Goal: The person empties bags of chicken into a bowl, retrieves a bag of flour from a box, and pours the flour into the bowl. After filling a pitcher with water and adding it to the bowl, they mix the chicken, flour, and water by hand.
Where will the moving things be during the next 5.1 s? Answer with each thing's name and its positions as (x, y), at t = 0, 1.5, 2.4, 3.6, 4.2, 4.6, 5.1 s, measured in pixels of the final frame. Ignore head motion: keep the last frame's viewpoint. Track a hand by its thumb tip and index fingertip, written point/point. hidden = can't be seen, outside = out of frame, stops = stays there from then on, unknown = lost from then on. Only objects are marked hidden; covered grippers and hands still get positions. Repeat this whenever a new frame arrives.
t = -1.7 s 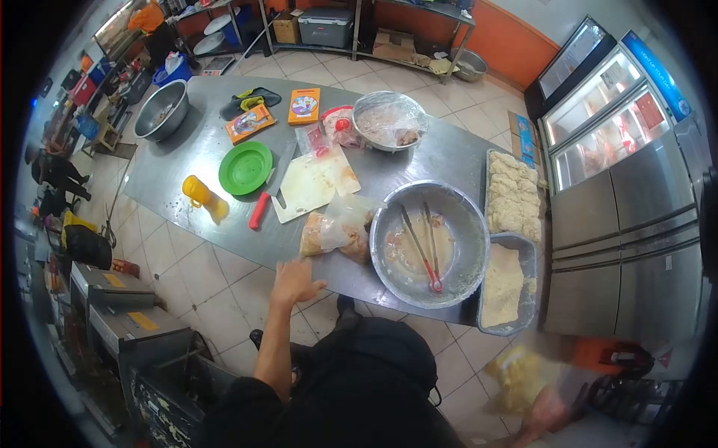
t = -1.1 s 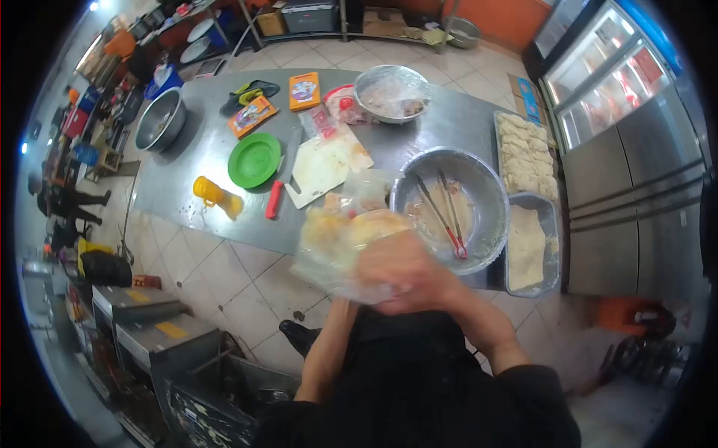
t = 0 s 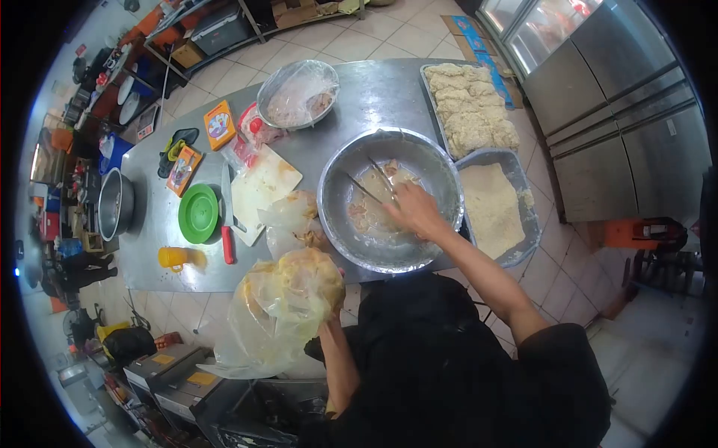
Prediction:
labelled plastic bag of marinated chicken: (265, 305) (271, 351) (308, 230) (315, 194) (329, 214) (328, 221) (344, 197)
clear plastic bag of marinated chicken: (312, 284) (307, 311) (394, 215) (484, 208) (467, 110) (409, 104) (405, 111)
metal tongs with red handle: (384, 193) (272, 183) (280, 180) stops
left hand: (290, 279)/(303, 252) (267, 339)/(271, 315) (318, 238)/(340, 216) (305, 201)/(296, 185) (314, 219)/(314, 200) (315, 225)/(311, 215) (325, 197)/(324, 185)
right hand: (386, 205)/(396, 192) (279, 174)/(274, 159) (377, 251)/(386, 218) (484, 229)/(485, 206) (463, 128)/(472, 105) (416, 107)/(416, 100) (400, 198)/(408, 160)

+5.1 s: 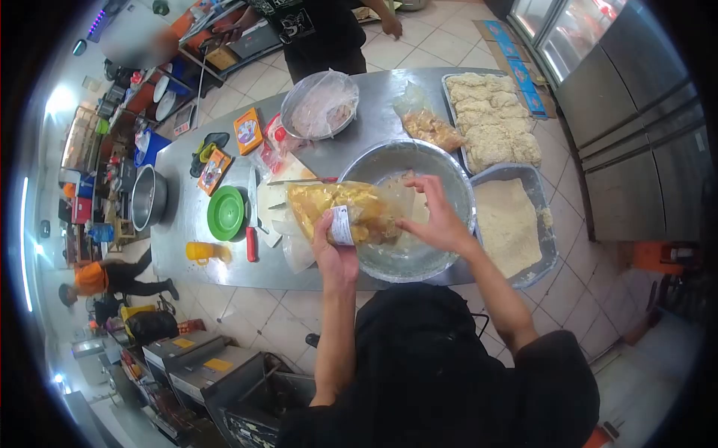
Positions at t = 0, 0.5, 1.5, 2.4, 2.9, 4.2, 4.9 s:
labelled plastic bag of marinated chicken: (346, 212) (371, 214) (398, 213) (389, 204) (368, 198) (389, 189) (374, 170)
left hand: (327, 211)/(329, 199) (352, 219)/(362, 206) (425, 227)/(412, 200) (391, 240)/(390, 233) (325, 147)/(357, 134) (365, 158)/(369, 151) (321, 157)/(331, 146)
right hand: (402, 215)/(410, 178) (411, 186)/(398, 175) (413, 183)/(397, 177) (398, 131)/(387, 129) (392, 250)/(387, 255) (421, 212)/(419, 206) (424, 198)/(418, 193)

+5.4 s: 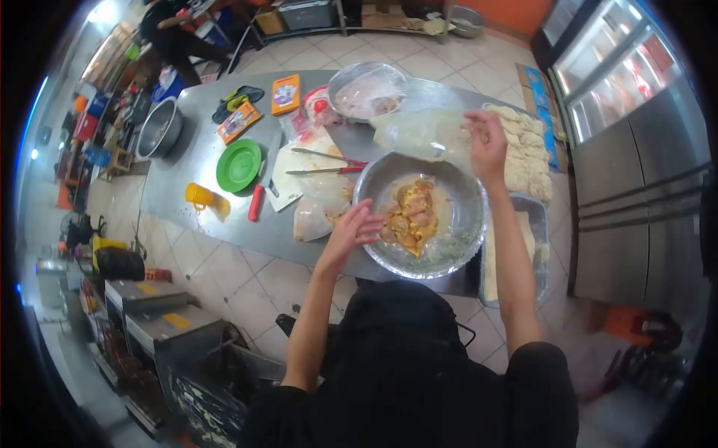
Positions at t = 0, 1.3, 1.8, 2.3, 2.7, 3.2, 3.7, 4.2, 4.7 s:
left hand: (364, 206)/(369, 199) (342, 390)/(342, 389) (399, 353)/(401, 348) (349, 422)/(348, 420) (435, 373)/(434, 370) (499, 369)/(497, 366) (523, 383)/(521, 382) (527, 390)/(524, 388) (534, 397)/(530, 396)
right hand: (475, 126)/(470, 114) (229, 327)/(232, 331) (260, 364)/(262, 365) (269, 375)/(272, 376) (314, 385)/(317, 384) (469, 420)/(467, 415) outside (528, 426)/(528, 425) (519, 430)/(518, 430)

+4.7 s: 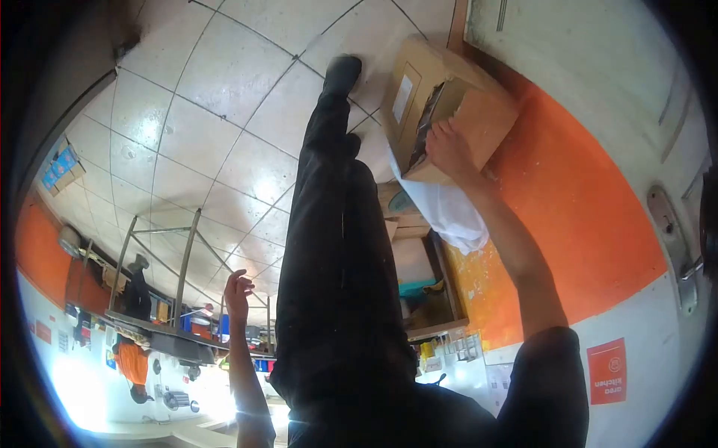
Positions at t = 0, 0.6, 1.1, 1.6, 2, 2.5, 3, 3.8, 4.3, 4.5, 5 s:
left hand: (240, 276)/(244, 268) (255, 187)/(261, 177) (257, 252)/(261, 245) (272, 264)/(276, 257) (303, 279)/(306, 273) (280, 282)/(282, 275) (432, 155)/(430, 147) (403, 129)/(398, 112) (421, 133)/(431, 122) (433, 141)/(441, 131) (426, 139)/(426, 135)
right hand: (431, 139)/(432, 134) (423, 131)/(427, 129) (424, 126)/(427, 127) (429, 132)/(433, 127) (426, 118)/(430, 113) (431, 126)/(434, 128) (429, 105)/(439, 107) (367, 122)/(368, 116) (440, 156)/(443, 141) stops

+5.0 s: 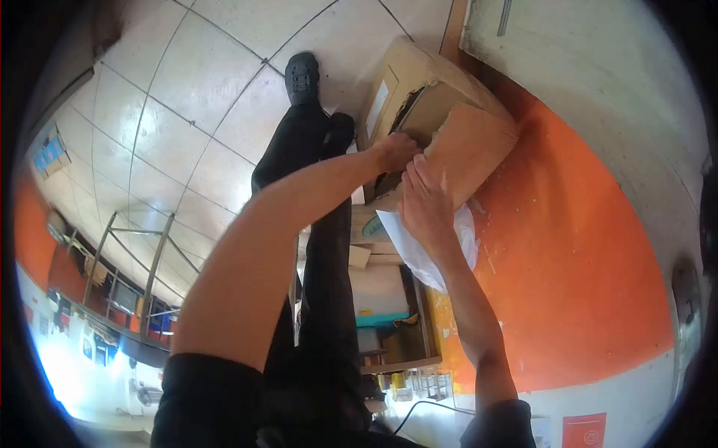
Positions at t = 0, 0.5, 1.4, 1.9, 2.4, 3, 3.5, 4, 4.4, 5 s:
plastic bag of white flour: hidden (405, 145) (382, 143) (388, 161) (349, 111) (233, 316) outside outside (183, 446) (215, 399)
left hand: (398, 163)/(399, 157) (381, 161)/(391, 156) (413, 164)/(414, 165) (392, 160)/(370, 167) (300, 73)/(318, 79) (212, 333)/(211, 284) outside outside (185, 445)/(188, 441) (219, 403)/(222, 401)
right hand: (404, 193)/(409, 171) (407, 195)/(411, 177) (409, 197)/(410, 178) (394, 212)/(421, 179) (340, 113)/(370, 90) (245, 324)/(248, 293) outside outside outside outside

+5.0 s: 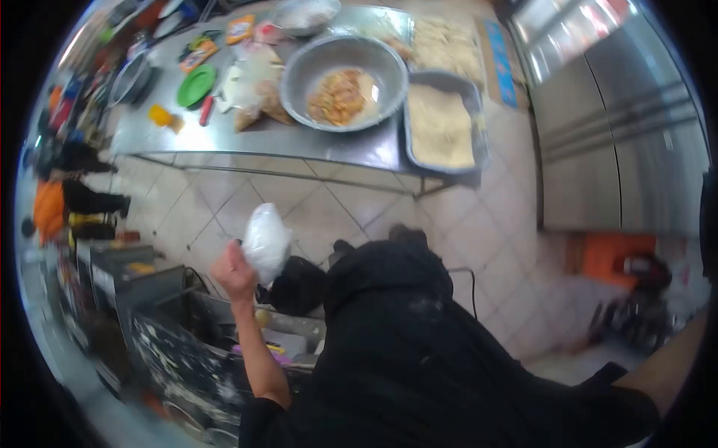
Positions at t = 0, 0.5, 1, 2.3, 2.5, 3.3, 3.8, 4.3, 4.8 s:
plastic bag of white flour: (266, 241) (245, 220) (235, 203) (283, 193) (291, 183) (195, 134) (189, 129) (184, 132) (186, 106)
large knife with red handle: (212, 95) (212, 95) (212, 95) (212, 95) (212, 95) (212, 95) (212, 95) (214, 92) (216, 67)
left hand: (234, 240)/(239, 252) (208, 211)/(217, 229) (207, 204)/(215, 219) (266, 178)/(262, 192) (278, 163)/(275, 176) (184, 125)/(183, 136) (192, 131)/(189, 130) (183, 136)/(181, 140) (182, 107)/(182, 108)

